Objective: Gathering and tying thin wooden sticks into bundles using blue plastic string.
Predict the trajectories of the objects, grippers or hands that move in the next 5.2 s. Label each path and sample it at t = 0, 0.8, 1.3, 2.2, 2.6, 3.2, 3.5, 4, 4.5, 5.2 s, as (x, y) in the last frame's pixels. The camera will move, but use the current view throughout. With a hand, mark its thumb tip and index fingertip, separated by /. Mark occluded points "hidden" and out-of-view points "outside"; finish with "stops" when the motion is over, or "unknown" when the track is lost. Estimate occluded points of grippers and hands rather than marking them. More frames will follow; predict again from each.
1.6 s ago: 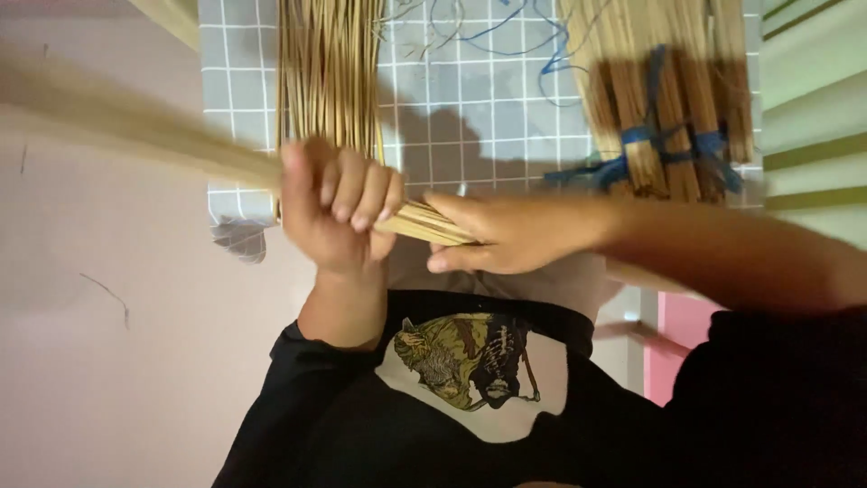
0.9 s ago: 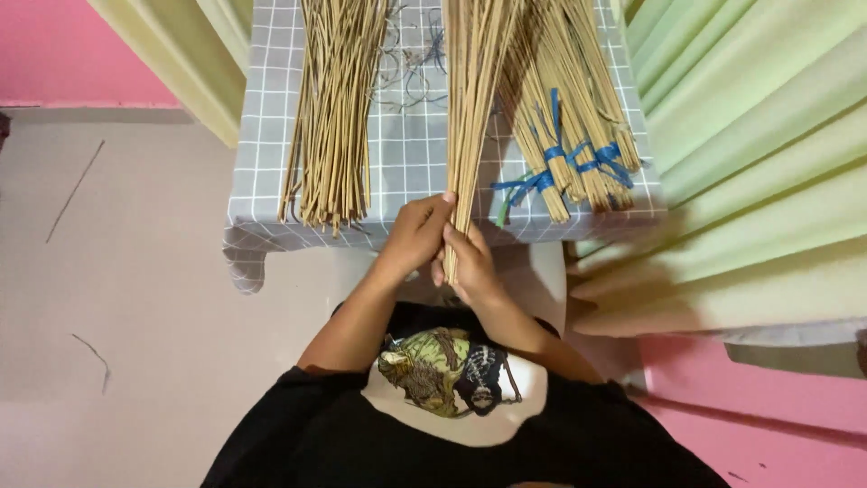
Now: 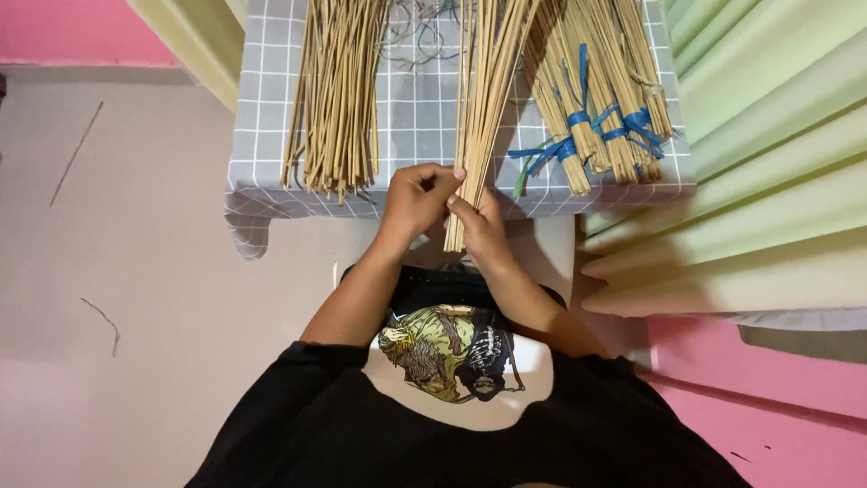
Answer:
bundle of thin wooden sticks: (485, 95) (497, 112) (483, 117) (486, 124) (491, 125) (512, 120) (505, 122) (497, 127) (497, 126) (506, 128)
left hand: (461, 170)/(464, 173) (335, 121)/(343, 119) (458, 183)/(462, 179) (457, 178)/(460, 171) (443, 172)/(450, 172) (333, 132)/(342, 117) (409, 131)/(405, 117) (389, 144)/(407, 142) (325, 121)/(334, 122) (384, 124)/(396, 138)
right hand: (447, 197)/(450, 187) (458, 198)/(459, 192) (454, 204)/(453, 181) (447, 194)/(452, 180) (449, 195)/(454, 184) (468, 188)/(472, 180) (464, 190)/(464, 180) (461, 194)/(461, 188) (460, 195)/(459, 189) (462, 195)/(460, 200)

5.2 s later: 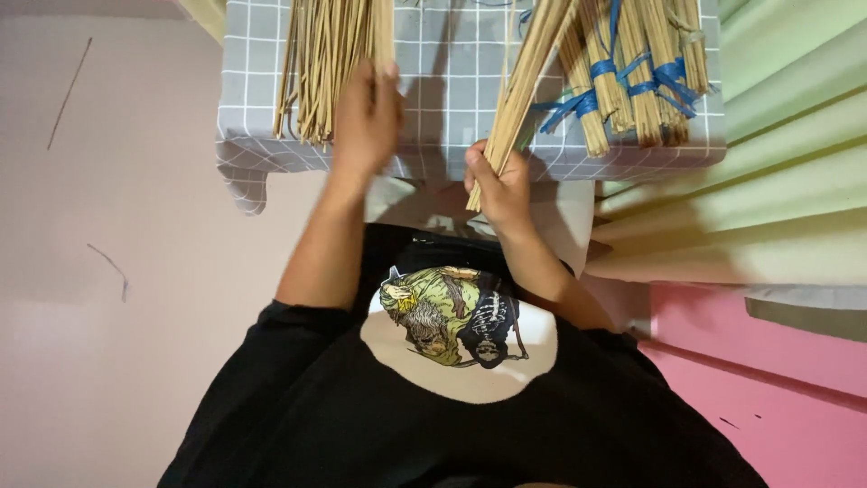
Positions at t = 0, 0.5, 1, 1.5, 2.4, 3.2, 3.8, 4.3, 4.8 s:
bundle of thin wooden sticks: (523, 79) (524, 77) (506, 79) (479, 81) (529, 70) (485, 65) (506, 71) (484, 81) (496, 91)
left hand: (386, 69)/(400, 86) (309, 34)/(317, 64) (432, 107)/(442, 107) (477, 146)/(479, 149) (317, 31)/(334, 23) (454, 127)/(466, 135) (285, 45)/(295, 35) (465, 128)/(468, 102) (434, 98)/(441, 101)
right hand: (471, 153)/(467, 159) (471, 148)/(469, 154) (468, 154)/(455, 154) (448, 158)/(455, 153) (490, 139)/(486, 136) (456, 143)/(450, 132) (473, 137)/(466, 145) (461, 119)/(451, 122) (462, 132)/(458, 137)

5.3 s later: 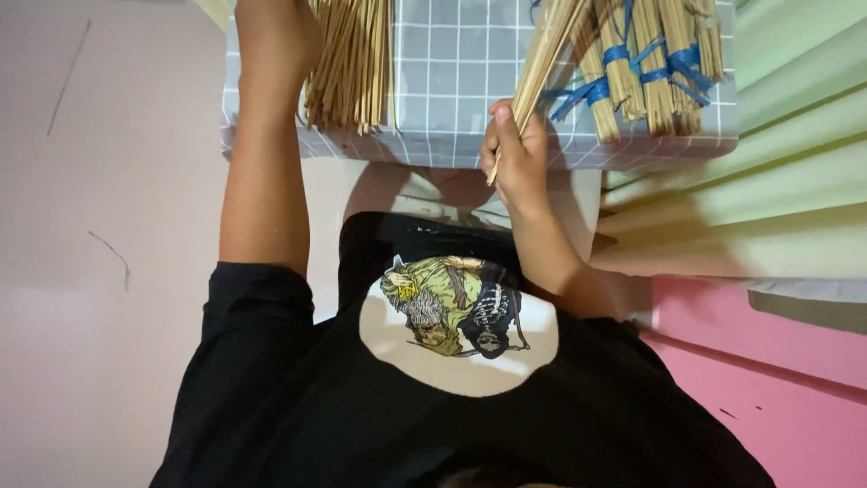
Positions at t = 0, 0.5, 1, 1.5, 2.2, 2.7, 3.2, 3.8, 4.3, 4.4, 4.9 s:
bundle of thin wooden sticks: (538, 65) (528, 63) (470, 67) (488, 60) (500, 39) (497, 41) (470, 53) (489, 51) (498, 30) (497, 14) outside
left hand: outside outside (467, 103)/(472, 113) (353, 23)/(370, 35) (303, 24)/(318, 19) (322, 22)/(337, 19) (446, 95)/(459, 108) (325, 8)/(332, 33) outside/(304, 16) outside/(320, 12) (462, 79)/(465, 68)
right hand: (505, 107)/(493, 109) (496, 110)/(482, 113) (458, 133)/(452, 138) (474, 128)/(461, 130) (479, 120)/(463, 126) (481, 120)/(460, 128) (469, 136)/(447, 147) (484, 121)/(465, 119) (490, 117)/(474, 121) (489, 114)/(473, 118) (468, 93)/(454, 98)

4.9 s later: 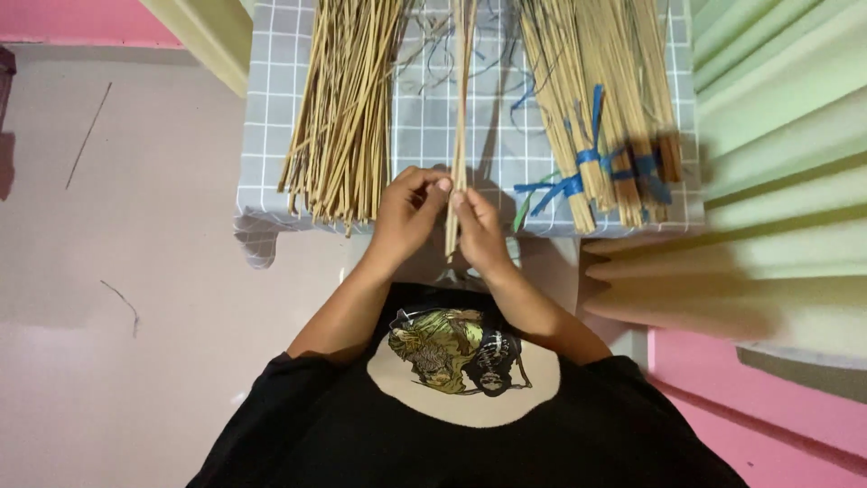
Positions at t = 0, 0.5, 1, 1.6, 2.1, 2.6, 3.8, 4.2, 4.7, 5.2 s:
bundle of thin wooden sticks: (462, 108) outside outside (453, 83) (453, 83) (453, 83) hidden hidden hidden hidden
bundle of thin wooden sticks: (653, 81) (653, 81) (653, 81) (653, 81) (639, 87) (702, 56) (485, 56) (488, 64) (474, 63) (479, 57)
pale string tie: hidden hidden hidden hidden hidden hidden (470, 133) (470, 134) (477, 139) (495, 147)
left hand: (448, 191)/(451, 180) (413, 137)/(427, 140) (345, 106)/(351, 104) (373, 120)/(368, 115) (469, 51)/(469, 42) (534, 51)/(539, 58) (459, 114)/(455, 115) (460, 130)/(464, 126) (457, 132)/(458, 130) (455, 195)/(451, 210)
right hand: (455, 194)/(443, 196) (461, 161)/(448, 164) (445, 145)/(430, 151) (421, 158)/(419, 135) (641, 117)/(668, 97) (693, 67)/(695, 50) (468, 169)/(481, 120) (463, 159)/(479, 102) (475, 161)/(494, 101) (506, 161)/(504, 107)

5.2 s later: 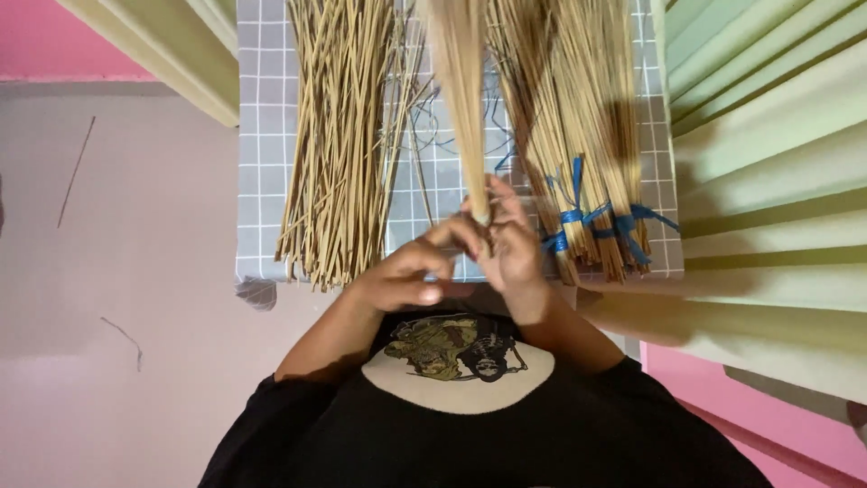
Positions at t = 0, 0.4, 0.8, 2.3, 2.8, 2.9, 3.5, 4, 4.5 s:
bundle of thin wooden sticks: (465, 95) (251, 121) (225, 214) (112, 221) (129, 240) (149, 238) (205, 158) (488, 130) (490, 124)
pale string tie: (482, 217) (451, 218) (418, 219) hidden hidden hidden hidden hidden hidden
left hand: (445, 289)/(443, 293) (392, 168)/(392, 182) (281, 185)/(318, 220) (110, 204)/(154, 233) (109, 220)/(166, 239) (143, 212)/(194, 229) (273, 154)/(299, 196) (464, 207)/(480, 246) (412, 190)/(425, 219)
right hand: (494, 228)/(490, 178) (445, 250)/(434, 214) (510, 212)/(480, 216) (773, 90)/(769, 64) unknown

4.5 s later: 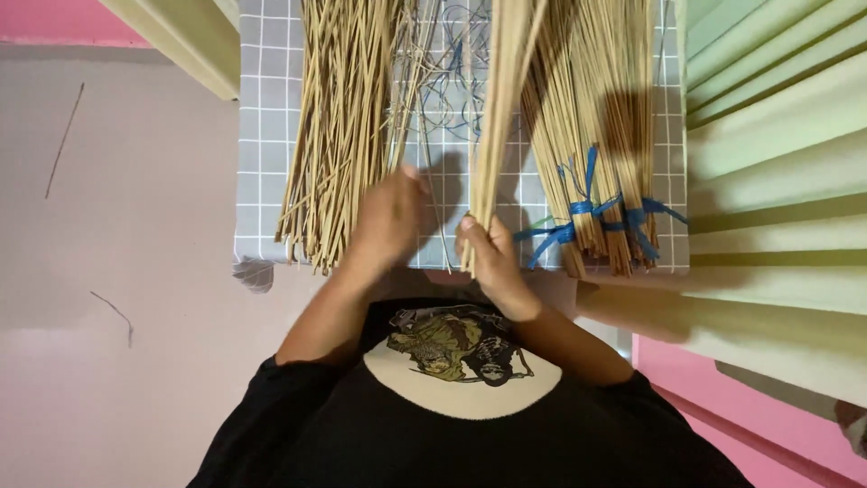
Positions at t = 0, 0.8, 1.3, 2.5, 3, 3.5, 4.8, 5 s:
bundle of thin wooden sticks: (501, 108) (464, 123) (487, 117) (539, 117) (528, 114) (454, 119) (479, 124) (498, 124)
left hand: (420, 174)/(431, 205) (450, 203)/(458, 201) (406, 181)/(413, 184) (373, 171)/(381, 177) (347, 169)/(348, 176) (455, 207)/(460, 202) (450, 194)/(452, 192) (415, 182)/(420, 182)
right hand: (469, 218)/(465, 230) (447, 216)/(446, 222) (465, 209)/(463, 216) (494, 204)/(492, 206) (488, 206)/(486, 210) (451, 214)/(452, 224) (459, 206)/(460, 214) (474, 203)/(472, 206)

